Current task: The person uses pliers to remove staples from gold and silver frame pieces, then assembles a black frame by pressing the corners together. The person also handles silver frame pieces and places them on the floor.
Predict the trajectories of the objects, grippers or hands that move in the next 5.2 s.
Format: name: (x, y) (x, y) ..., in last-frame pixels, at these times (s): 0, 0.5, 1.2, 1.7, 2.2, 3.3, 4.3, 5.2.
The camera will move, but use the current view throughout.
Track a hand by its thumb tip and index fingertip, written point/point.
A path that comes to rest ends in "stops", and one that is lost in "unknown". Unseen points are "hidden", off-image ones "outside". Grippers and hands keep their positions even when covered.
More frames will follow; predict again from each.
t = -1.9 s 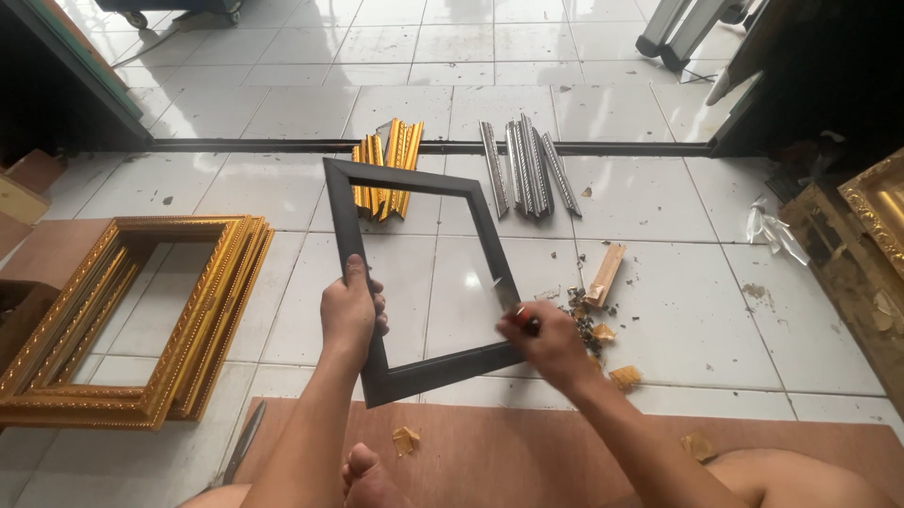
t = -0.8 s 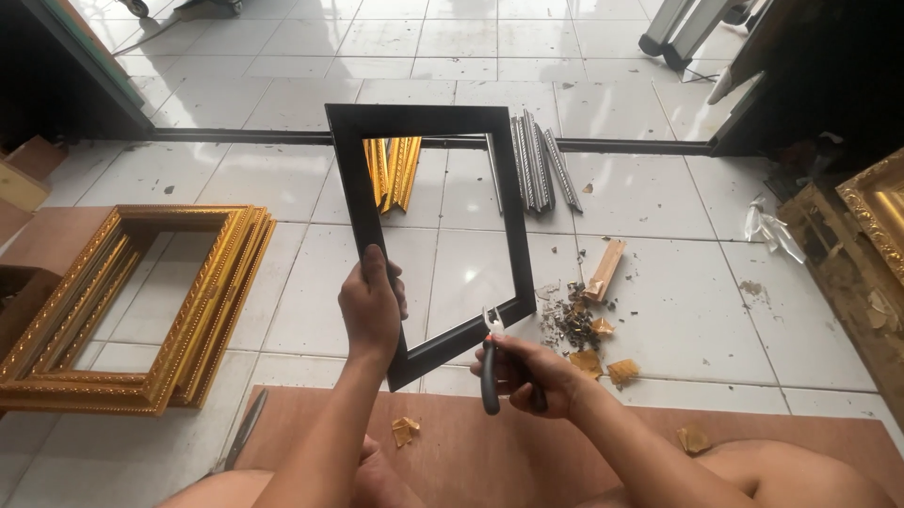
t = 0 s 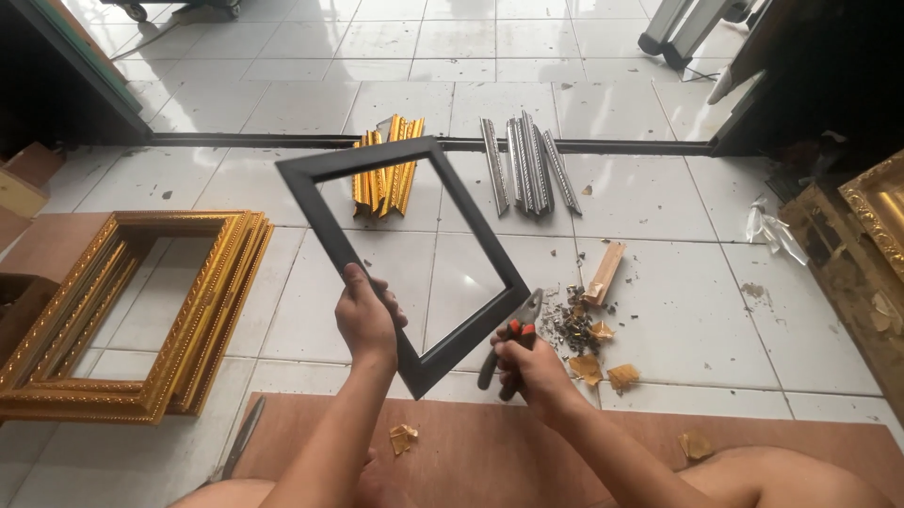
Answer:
pliers with black and orange handles: (518, 332) (530, 322) (580, 299) (591, 295) (570, 295) (494, 335) (549, 319) (574, 313)
black and silver picture frame: (410, 257) (378, 268) (445, 241) (437, 266) (414, 246) (438, 254) (455, 248) (421, 235)
left hand: (346, 266)/(385, 289) (341, 299)/(375, 295) (452, 312)/(454, 338) (341, 278)/(362, 305) (337, 270)/(357, 295) (355, 268)/(376, 292) (395, 290)/(420, 297) (361, 265)/(366, 292)
right hand: (498, 347)/(498, 339) (514, 335)/(514, 326) (557, 299)/(565, 299) (569, 293)/(577, 295) (568, 288)/(558, 299) (495, 325)/(474, 345) (502, 319)/(517, 319) (560, 319)/(554, 311)

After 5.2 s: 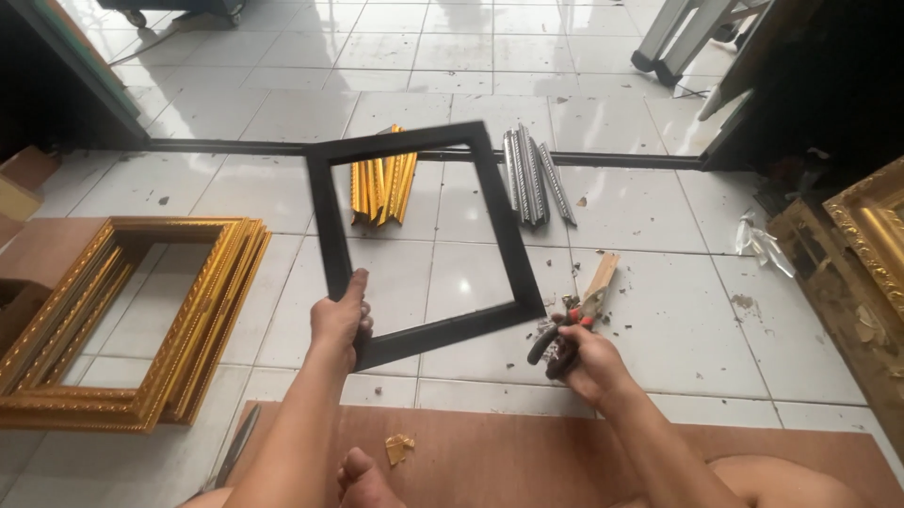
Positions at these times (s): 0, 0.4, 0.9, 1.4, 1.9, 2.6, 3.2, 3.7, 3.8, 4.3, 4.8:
pliers with black and orange handles: (572, 322) (565, 326) (498, 354) (500, 353) (503, 355) (503, 409) (526, 417) stops
black and silver picture frame: (422, 243) (413, 241) (465, 250) (462, 248) (461, 252) (421, 208) (533, 266) (518, 257) (506, 262) hidden hidden
long silver frame piece: hidden hidden hidden hidden hidden hidden hidden hidden hidden (583, 283) (597, 333)
short silver frame piece: hidden hidden hidden hidden hidden hidden hidden hidden hidden (552, 193) (553, 221)
long silver frame piece: hidden hidden hidden hidden hidden hidden hidden hidden hidden (389, 261) (389, 283)
short silver frame piece: hidden hidden hidden hidden hidden hidden hidden hidden hidden (429, 343) (427, 366)
left hand: (363, 271)/(367, 299) (372, 277)/(380, 302) (423, 289)/(422, 321) (421, 288)/(422, 319) (422, 297)/(424, 321) (430, 276)/(432, 289) (475, 309)/(431, 326) (449, 310)/(487, 315) (455, 320)/(487, 315) (405, 349)/(443, 343) (447, 359)/(435, 378)
right hand: (558, 328)/(552, 319) (542, 327)/(546, 326) (490, 347)/(476, 367) (489, 351)/(473, 370) (496, 354)/(490, 381) (494, 430)/(516, 401) (583, 288)/(563, 287) (588, 292)/(560, 302) (578, 297)/(564, 298) (569, 304)/(543, 315) (571, 318)/(544, 328)

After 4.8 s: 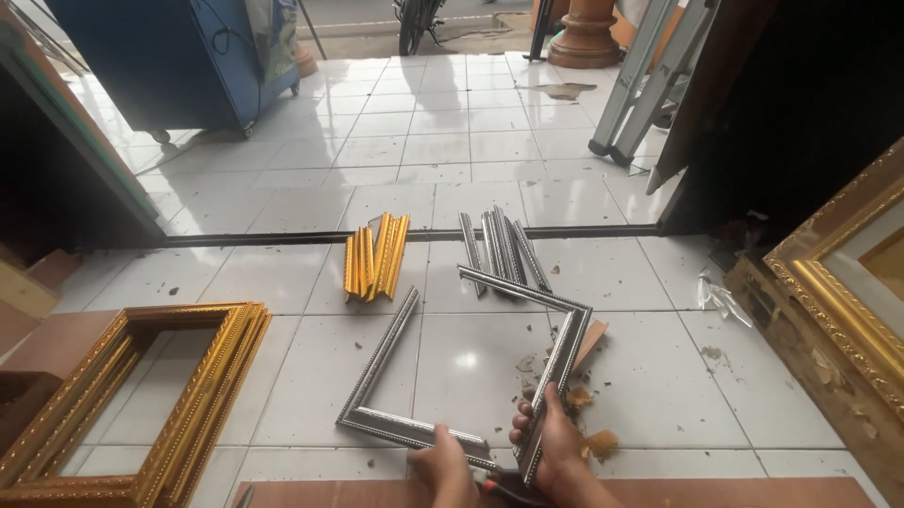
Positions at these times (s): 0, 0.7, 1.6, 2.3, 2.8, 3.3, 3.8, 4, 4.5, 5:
pliers with black and orange handles: (506, 488) (506, 488) (506, 488) (506, 488) (506, 488) (506, 488) (506, 488) (506, 488) (506, 488) (495, 471)
long silver frame piece: (554, 384) (473, 376) (413, 363) (478, 376) (475, 366) stops
short silver frame piece: (523, 291) (546, 320) (525, 372) (496, 367) (498, 359) stops
long silver frame piece: (379, 356) (388, 343) (388, 343) (388, 343) (422, 339) (408, 363) (405, 372) (409, 381) stops
short silver frame piece: (417, 436) (414, 426) (414, 426) (414, 426) (495, 357) (535, 360) (513, 364) (511, 367) (496, 392) (442, 395)
left hand: (438, 431)/(428, 452) (410, 387)/(404, 382) (414, 382)/(448, 390) (446, 449)/(469, 412) (507, 386)/(497, 353) (413, 372)/(456, 375) (398, 369)/(428, 367) (424, 377)/(425, 386) (482, 419)/(496, 355) (454, 390)/(442, 418)
right hand: (552, 380)/(528, 393) (573, 358)/(564, 365) (533, 371)/(511, 383) (498, 416)/(516, 377) (463, 443)/(466, 415) (549, 362)/(517, 367) (526, 363)/(511, 382) (524, 371)/(512, 378) (496, 379)/(491, 399) (517, 505)/(515, 488)

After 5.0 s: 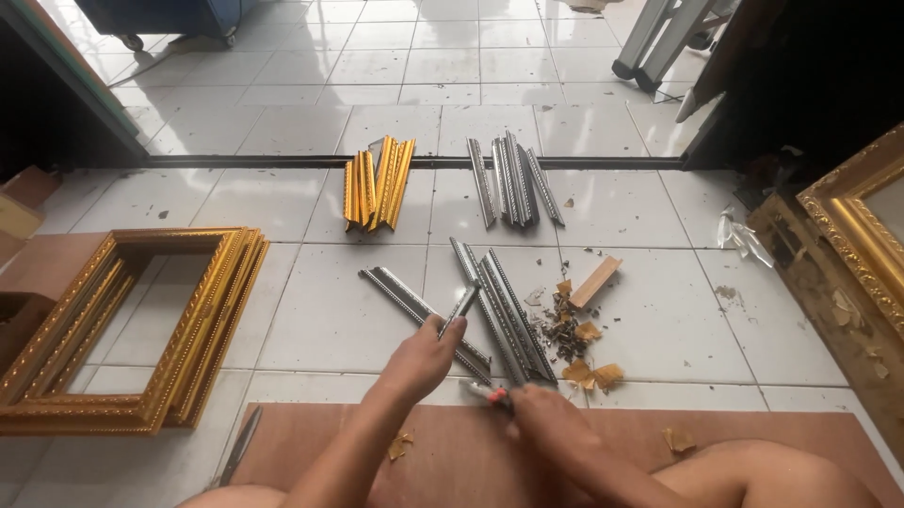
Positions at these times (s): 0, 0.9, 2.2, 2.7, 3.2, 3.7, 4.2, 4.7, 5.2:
pliers with black and orange handles: (500, 397) (511, 311) (542, 341) (544, 341) (565, 337) (548, 345) (551, 341) (532, 333) (516, 349)
short silver frame piece: (452, 322) (472, 305) (499, 335) (498, 346) (489, 358) (494, 359) (507, 344) (435, 315) (412, 296)
left hand: (461, 318)/(447, 345) (482, 316)/(465, 304) (511, 345)/(496, 331) (518, 341)/(507, 334) (505, 328)/(503, 337) (514, 335)/(503, 335) (521, 353)/(503, 337) (426, 298)/(405, 300) (415, 281)/(394, 295)
right hand: (518, 427)/(516, 412) (505, 333)/(502, 334) (534, 362)/(530, 363) (546, 353)/(537, 360) (548, 357)/(546, 354) (543, 346)/(539, 351) (554, 343)/(535, 353) (518, 354)/(515, 345) (517, 366)/(504, 350)

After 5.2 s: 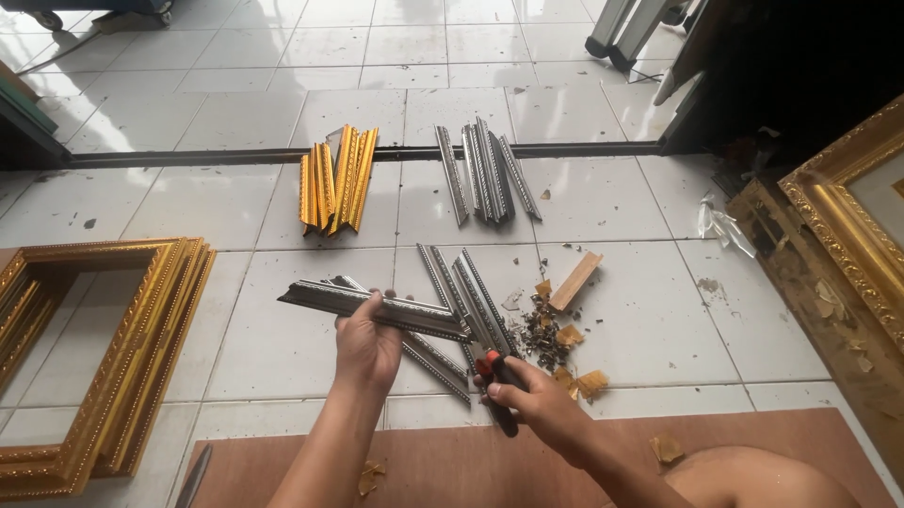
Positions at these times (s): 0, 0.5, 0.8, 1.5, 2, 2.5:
pliers with black and orange handles: (492, 367) (501, 368) (498, 369) (549, 347) (511, 363) (503, 373)
left hand: (378, 293)/(356, 309) (397, 295)/(372, 309) (397, 300)/(366, 312) stops
right hand: (493, 386)/(479, 365) (496, 383)/(506, 403) (492, 387)/(491, 403) (536, 367)/(534, 364) (498, 373)/(518, 395) (492, 382)/(507, 413)

